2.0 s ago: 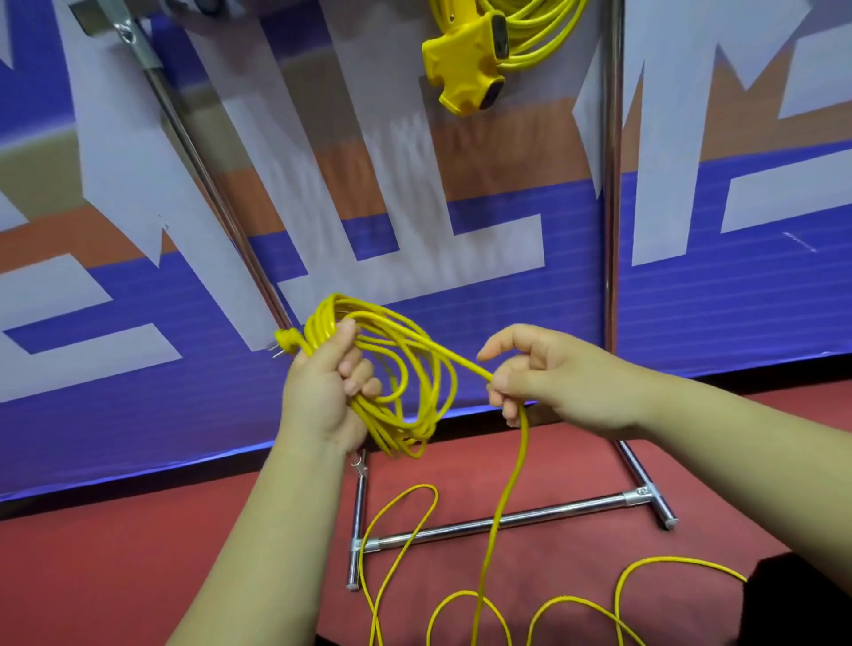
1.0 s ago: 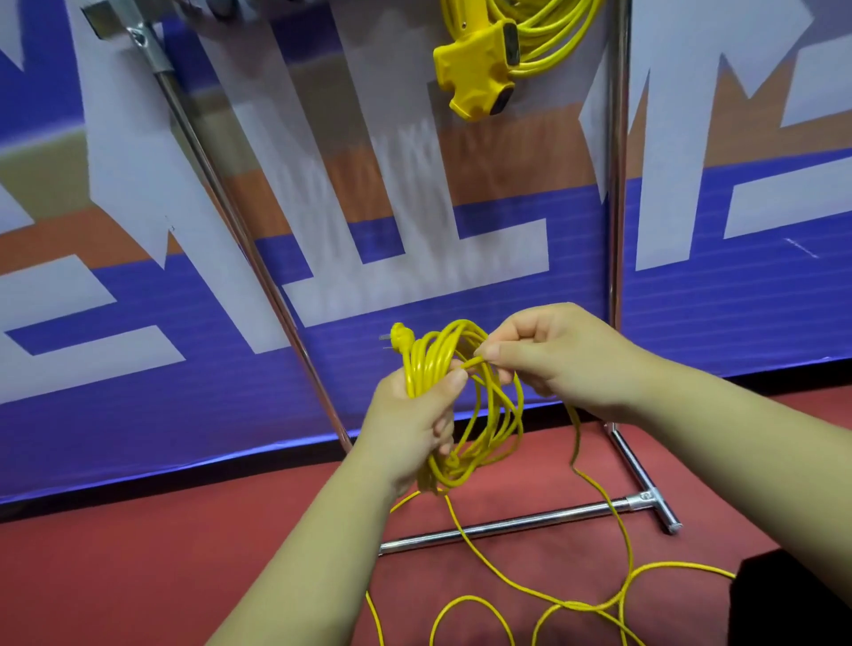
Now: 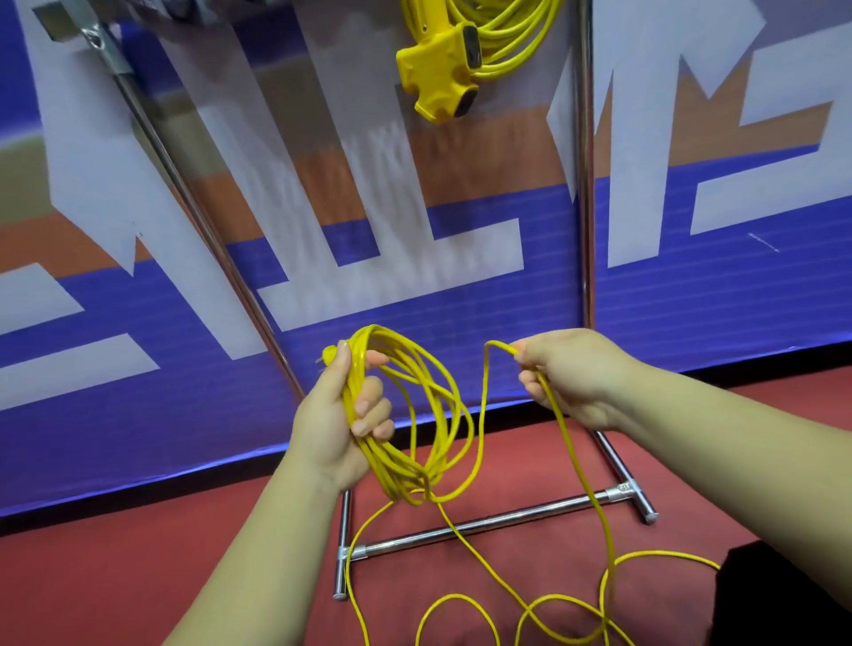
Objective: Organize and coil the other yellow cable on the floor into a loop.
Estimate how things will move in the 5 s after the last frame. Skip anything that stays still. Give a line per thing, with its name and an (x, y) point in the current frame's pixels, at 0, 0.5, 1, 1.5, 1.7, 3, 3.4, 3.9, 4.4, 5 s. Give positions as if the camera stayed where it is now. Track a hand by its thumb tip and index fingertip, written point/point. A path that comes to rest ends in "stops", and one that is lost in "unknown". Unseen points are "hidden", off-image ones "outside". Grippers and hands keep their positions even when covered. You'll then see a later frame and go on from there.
yellow power cable with plug: (395, 461) (417, 422) (458, 448) (407, 417) (390, 416) (425, 381) (320, 443) (369, 374) (401, 381) (350, 422)
left hand: (347, 343)/(386, 360) (388, 351)/(469, 381) (418, 359)/(495, 395) (362, 347)/(395, 357) (331, 350)/(361, 347) (401, 352)/(406, 361) (301, 352)/(312, 363) (396, 371)/(401, 356) (373, 344)/(367, 366) (293, 343)/(316, 337)
right hand: (516, 355)/(506, 355) (495, 359)/(473, 345) (468, 382)/(462, 370) (444, 409)/(453, 395) (448, 415)/(455, 404) (455, 367)/(443, 359) (505, 363)/(500, 367) (491, 368)/(488, 380) (470, 384)/(457, 383) (530, 363)/(525, 374)

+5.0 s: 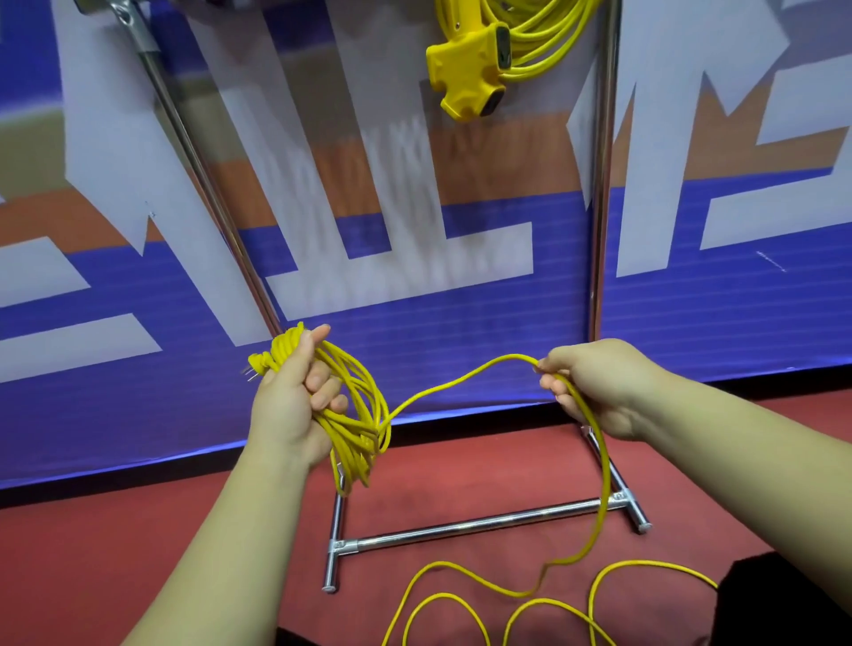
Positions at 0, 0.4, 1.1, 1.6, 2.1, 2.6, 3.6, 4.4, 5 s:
yellow power cable with plug: (359, 413) (403, 399) (448, 424) (436, 414) (373, 387) (349, 407) (398, 348) (402, 379) (445, 368)
left hand: (307, 331)/(330, 327) (389, 341)/(450, 365) (437, 348)/(487, 404) (427, 353)/(453, 403) (304, 323)/(349, 311) (277, 311)/(307, 317) (341, 312)/(351, 326) (428, 379)/(438, 366) (467, 373)/(465, 400)
right hand: (541, 366)/(535, 376) (511, 336)/(506, 342) (462, 359)/(464, 381) (458, 380)/(451, 386) (457, 410)/(477, 421) (466, 448)/(490, 451) (498, 384)/(500, 387) (482, 369)/(489, 383) (488, 358)/(490, 369)

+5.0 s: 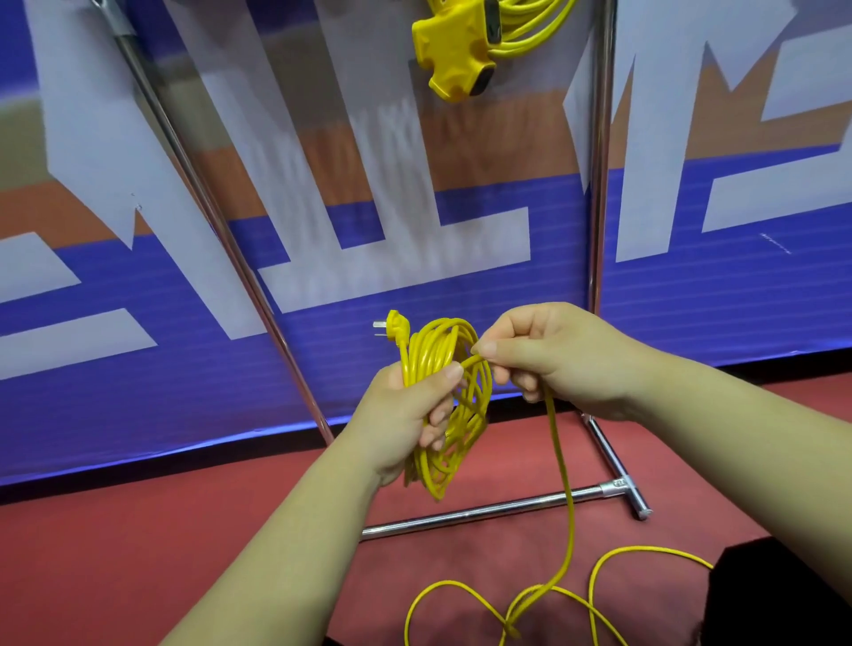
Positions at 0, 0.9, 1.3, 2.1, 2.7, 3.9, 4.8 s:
yellow power cable with plug: (435, 360) (418, 369) (414, 401) (452, 425) (392, 394) (416, 359) (334, 354)
left hand: (459, 364)/(457, 392) (360, 330)/(399, 349) (382, 329)/(474, 381) (456, 350)/(483, 378) (354, 325)/(368, 330) (447, 370)/(448, 388) (369, 352)/(376, 337)
right hand: (479, 348)/(481, 360) (535, 345)/(522, 342) (499, 319)/(485, 316) (469, 372)/(469, 348) (445, 388)/(452, 381) (466, 354)/(470, 352) (482, 359)/(494, 379)

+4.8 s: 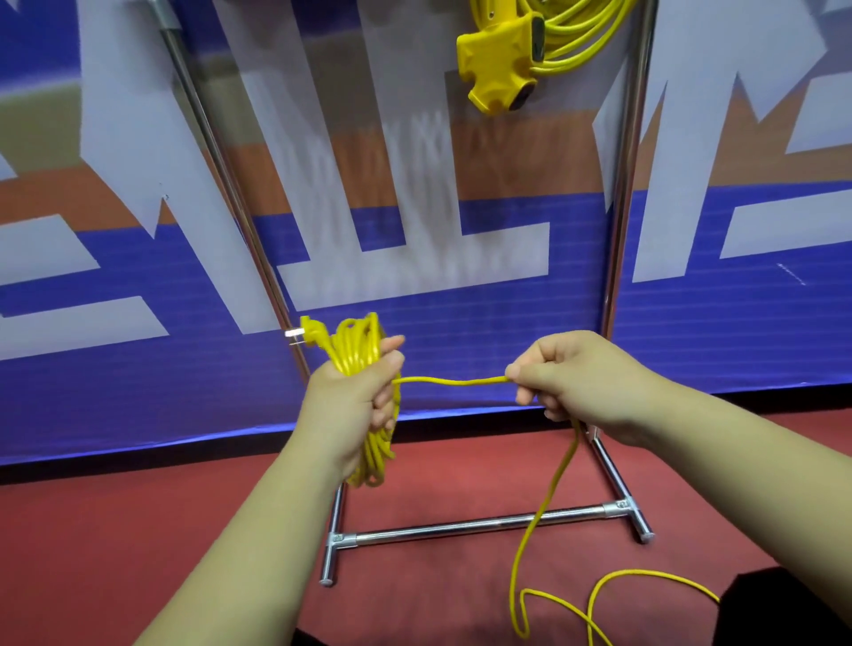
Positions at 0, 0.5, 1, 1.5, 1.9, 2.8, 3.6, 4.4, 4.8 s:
yellow power cable with plug: (359, 356) (440, 376) (446, 386) (365, 421) (433, 396) (471, 449) (448, 417) (355, 410) (359, 438)
left hand: (393, 356)/(399, 341) (473, 389)/(489, 379) (438, 354)/(437, 366) (349, 334)/(361, 333) (387, 343)/(420, 351) (500, 411)/(514, 409) (456, 355)/(466, 361) (304, 324)/(315, 331) (384, 357)/(374, 371)
right hand: (507, 370)/(518, 390) (487, 368)/(495, 382) (517, 394)/(507, 392) (563, 349)/(561, 359) (553, 349)/(554, 360) (523, 356)/(523, 359) (512, 370)/(532, 374) (458, 456)/(464, 455) (492, 414)/(495, 415)

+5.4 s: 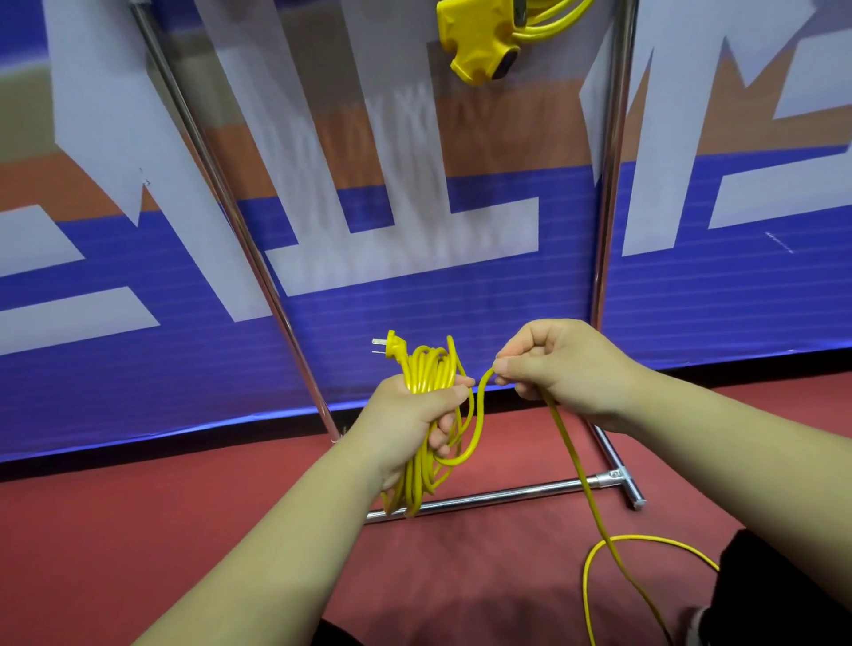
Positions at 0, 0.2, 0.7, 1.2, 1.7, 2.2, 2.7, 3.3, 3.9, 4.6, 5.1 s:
yellow power cable with plug: (429, 380) (447, 390) (447, 422) (414, 402) (278, 421) (301, 427) (396, 361) (327, 387) (359, 406) (432, 415) (450, 412)
left hand: (463, 390)/(472, 386) (481, 404)/(489, 406) (435, 384)/(456, 380) (411, 361)/(400, 375) (270, 328)/(261, 344) (312, 344)/(316, 327) (431, 369)/(440, 373) (306, 308)/(299, 325) (354, 323)/(366, 324) (463, 368)/(484, 374) (422, 328)/(498, 371)
right hand: (496, 367)/(502, 368) (494, 372)/(502, 370) (452, 326)/(461, 326) (436, 315)/(444, 316) (434, 364)/(436, 360) (473, 302)/(472, 315) (454, 345)/(464, 362) (541, 365)/(533, 369) (572, 356)/(577, 357) (511, 307)/(503, 300) (481, 337)/(468, 349)

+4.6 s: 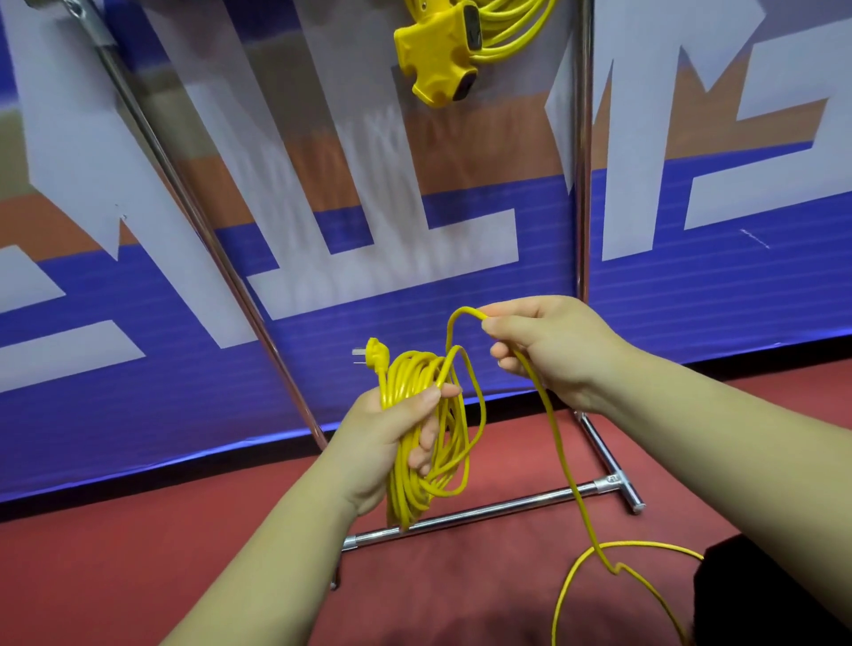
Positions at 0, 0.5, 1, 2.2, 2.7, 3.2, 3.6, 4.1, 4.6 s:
yellow power cable with plug: (410, 437) (428, 433) (427, 438) (377, 424) (437, 426) (368, 421) (369, 369) (392, 382) (311, 426)
left hand: (437, 389)/(461, 392) (396, 350)/(476, 387) (417, 356)/(433, 382) (373, 374)/(379, 365) (452, 403)/(452, 404) (357, 345)/(349, 359) (412, 375)/(413, 361) (380, 340)/(374, 354) (295, 340)/(294, 353)
right hand: (484, 323)/(476, 317) (454, 356)/(442, 368) (435, 395)/(426, 390) (455, 396)/(465, 402) (452, 368)/(452, 368) (488, 364)/(484, 370) (477, 377)/(475, 390) (474, 371)/(469, 369) (514, 363)/(506, 372)

